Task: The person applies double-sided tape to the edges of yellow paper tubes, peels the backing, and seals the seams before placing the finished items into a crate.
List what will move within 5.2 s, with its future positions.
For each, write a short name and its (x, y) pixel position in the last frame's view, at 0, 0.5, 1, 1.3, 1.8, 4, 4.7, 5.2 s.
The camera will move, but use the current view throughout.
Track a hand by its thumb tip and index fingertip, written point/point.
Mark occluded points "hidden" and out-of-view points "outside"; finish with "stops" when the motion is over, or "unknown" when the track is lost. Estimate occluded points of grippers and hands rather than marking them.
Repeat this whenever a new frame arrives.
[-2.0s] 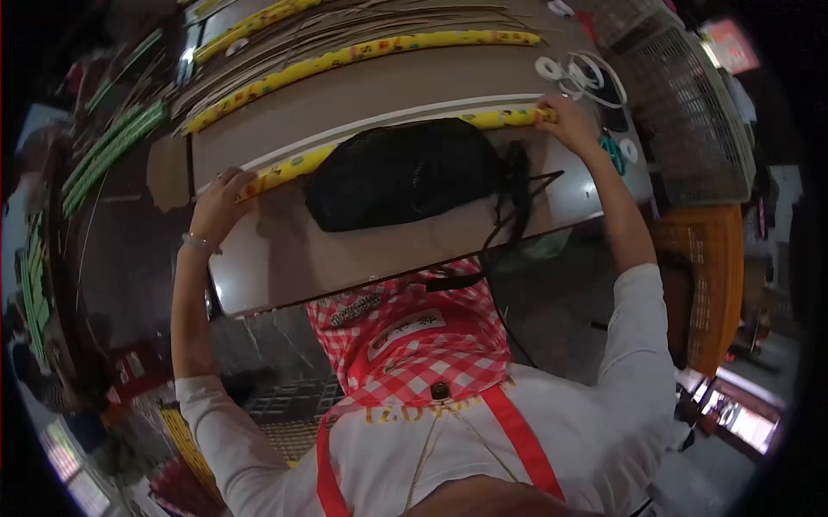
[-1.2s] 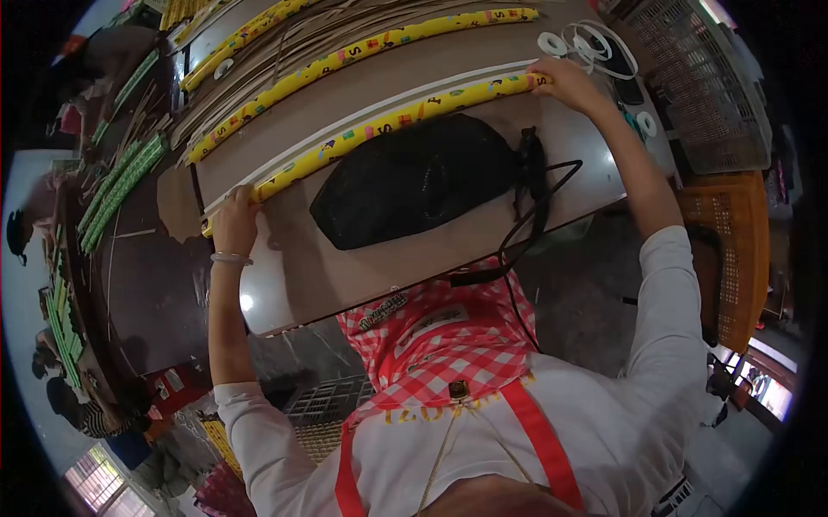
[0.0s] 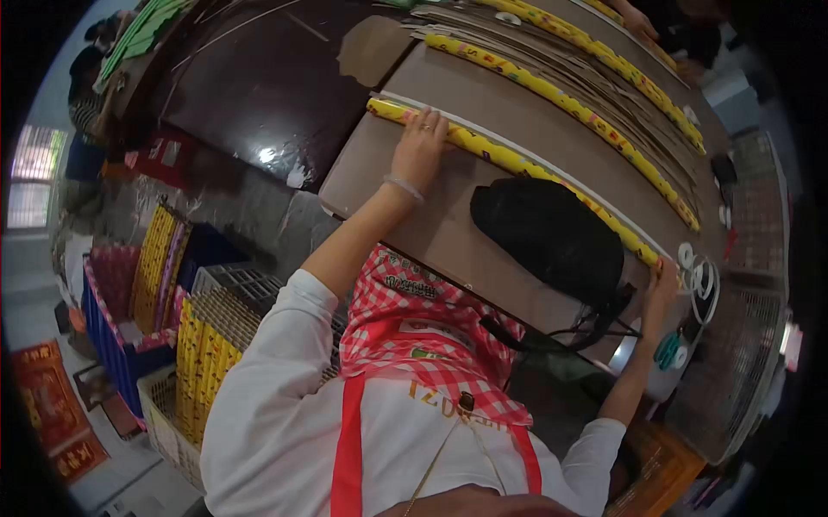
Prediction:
yellow patterned paper tube: (537, 172) (587, 204) (595, 209) (579, 189) (573, 186) (566, 166) (560, 185) (568, 190)
right hand: (656, 269)/(661, 257) (653, 276)/(665, 265) (654, 275)/(666, 263) (688, 291)/(703, 287) (703, 314)/(708, 313) (571, 336)/(571, 327) (575, 372)/(581, 371) (666, 312)/(682, 304)

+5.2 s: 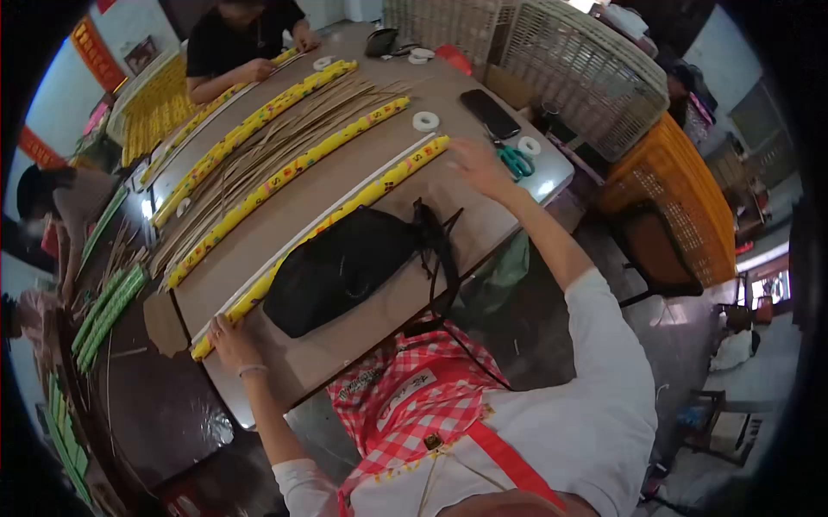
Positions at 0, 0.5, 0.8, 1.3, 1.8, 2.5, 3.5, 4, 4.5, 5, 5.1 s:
yellow patterned paper tube: (317, 233) (316, 227) (313, 226) (279, 255) (279, 254) (280, 252) (287, 247) (288, 246) (297, 240) (305, 232) (305, 232)
left hand: (236, 321)/(220, 316) (232, 316)/(215, 309) (225, 309)/(210, 301) (229, 314)/(211, 308) (230, 315)/(214, 309) (230, 314)/(212, 306) stops
right hand: (453, 166)/(450, 145) (414, 176)/(400, 161) (405, 171)/(396, 157) (406, 172)/(396, 158) (406, 177)/(397, 161) (407, 175)/(397, 160) stops

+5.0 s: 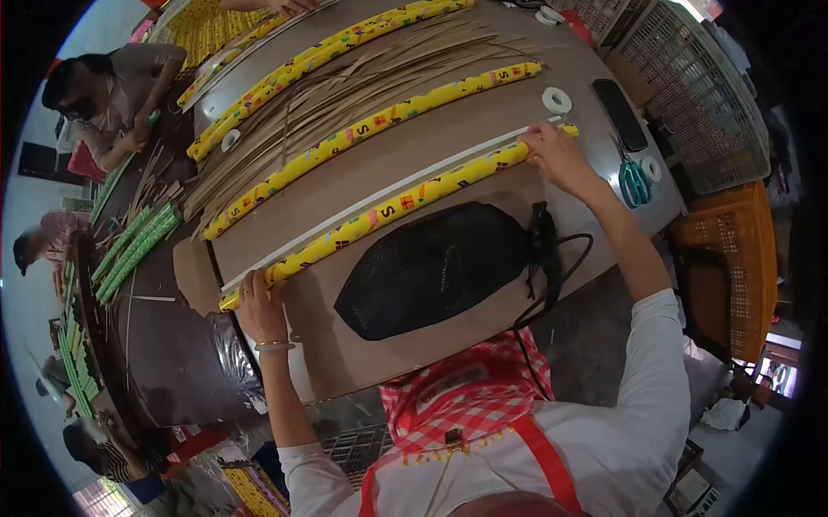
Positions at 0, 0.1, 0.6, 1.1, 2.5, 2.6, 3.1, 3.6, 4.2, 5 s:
yellow patterned paper tube: (395, 207) (395, 207) (396, 209) (354, 238) (389, 192) (387, 188) (388, 210) (408, 200) (391, 208) (368, 218)
left hand: (278, 284)/(258, 271) (278, 283)/(258, 270) (279, 287)/(262, 275) (282, 291)/(261, 275) (275, 256)/(247, 233) (273, 246)/(244, 223) (274, 250)/(250, 223) (272, 249)/(249, 224) (276, 249)/(248, 225) (279, 249)/(250, 226)
right hand: (533, 161)/(526, 144) (533, 159)/(527, 141) (536, 159)/(526, 139) (537, 155)/(524, 136) (525, 134)/(512, 118) (519, 131)/(509, 115) (539, 164)/(527, 130) (556, 165)/(559, 131) (481, 187)/(450, 152) (434, 186)/(394, 203)

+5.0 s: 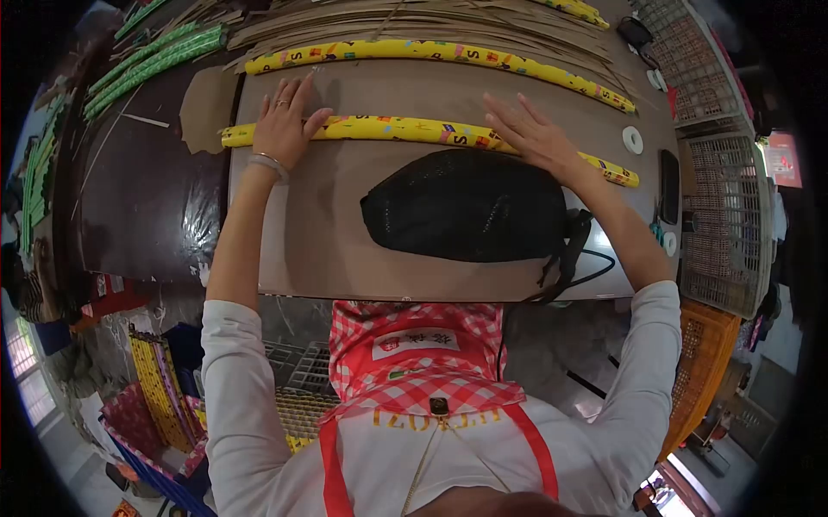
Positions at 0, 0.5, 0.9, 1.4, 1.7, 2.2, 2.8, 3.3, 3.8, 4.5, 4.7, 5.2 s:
yellow patterned paper tube: (440, 132) (419, 129) (403, 126) (390, 126) (372, 127) (349, 123) (362, 128) (438, 128) (446, 128) (489, 126) (488, 119) (446, 75)
left hand: (327, 114)/(308, 77) (329, 112)/(307, 76) (329, 112)/(307, 76) (328, 112)/(305, 78) (327, 113)/(304, 79) (350, 112)/(331, 74) (187, 154)/(178, 163) (234, 126)/(233, 147) (230, 125)/(231, 145) (199, 133)/(204, 137) (154, 147)/(166, 138) (211, 103)/(221, 110)
right hand: (512, 142)/(473, 133) (486, 149)/(454, 126) (449, 151)/(413, 123) (421, 150)/(379, 138) (396, 152)/(355, 140) (383, 143)/(346, 124) (373, 143)/(337, 123) (426, 145)/(398, 110) (635, 190)/(649, 168) (644, 185)/(637, 183) (677, 201)/(664, 191) (640, 120)/(632, 121)

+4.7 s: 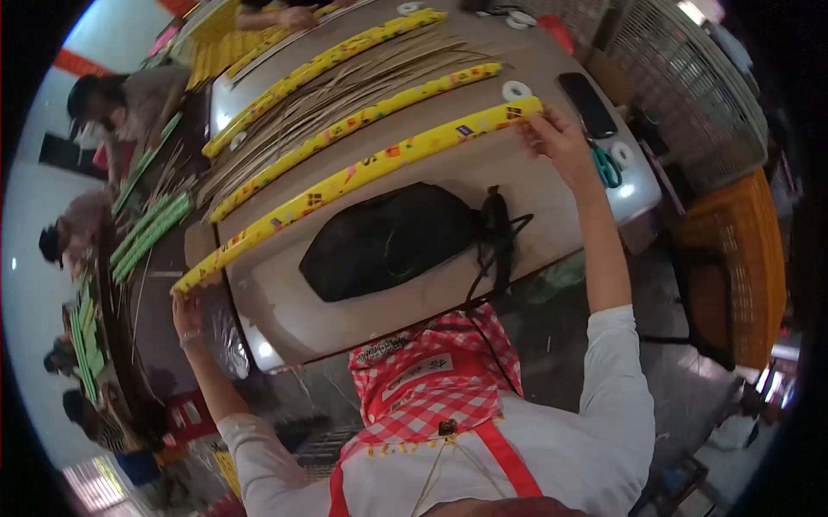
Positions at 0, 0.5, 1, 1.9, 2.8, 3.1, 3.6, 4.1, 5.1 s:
yellow patterned paper tube: (352, 176) (326, 158) (340, 138) stops
yellow patterned paper tube: hidden hidden hidden hidden outside (308, 506) (282, 442) (298, 278) (382, 187)
left hand: (174, 291)/(180, 283) (199, 251)/(208, 253) (221, 210)/(224, 215) (351, 448)/(350, 448) outside/(317, 512) (296, 482)/(297, 477) (283, 409)/(279, 399) (380, 323)/(373, 303) (314, 230)/(310, 212)
right hand: (535, 114)/(526, 115) (504, 70)/(501, 77) (502, 67)/(514, 76) (435, 186)/(433, 162) (298, 373)/(289, 365) (270, 393)/(260, 389) (298, 438)/(279, 436) (290, 301)/(273, 292) (471, 170)/(459, 149)

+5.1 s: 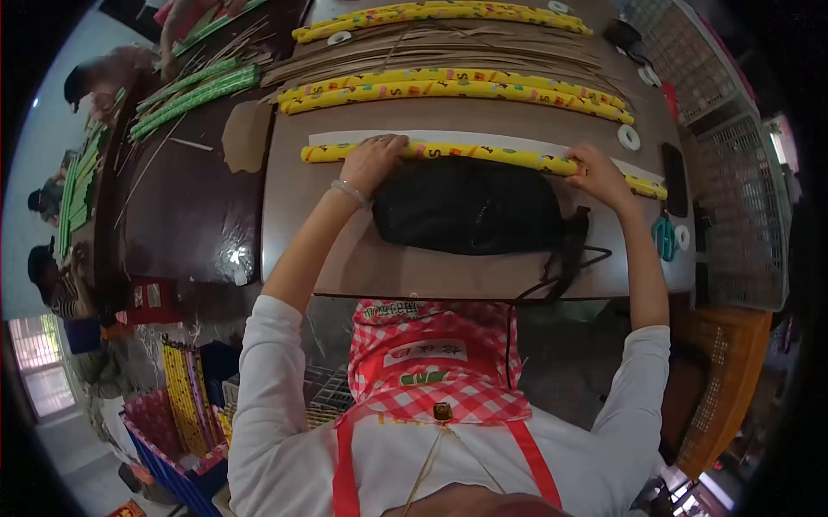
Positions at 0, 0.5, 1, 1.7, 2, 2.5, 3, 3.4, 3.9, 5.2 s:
yellow patterned paper tube: (489, 154) (516, 164) (522, 165) (510, 162) (487, 165) (472, 158) (503, 162) (504, 160) (477, 172) (477, 172)
white double-sided tape roll: (682, 237) (682, 237) (682, 237) (686, 237) (671, 215) (610, 161) (602, 161) (607, 156) (553, 145) (374, 142)
left hand: (396, 161)/(400, 141) (383, 178)/(403, 154) (380, 181)/(405, 153) (371, 182)/(396, 155) (370, 187)/(394, 156) (376, 177)/(392, 157) (376, 181)/(393, 160) (367, 180)/(391, 156) (447, 181)/(460, 174) (303, 155)/(300, 159)
right hand: (573, 182)/(571, 159) (566, 186)/(567, 162) (663, 162)/(664, 157) (682, 247)/(685, 240) (687, 219)/(674, 205) (613, 176)/(612, 164) (598, 177)/(600, 163) (607, 174)/(605, 160) (549, 178)/(559, 150) (362, 128)/(362, 145)

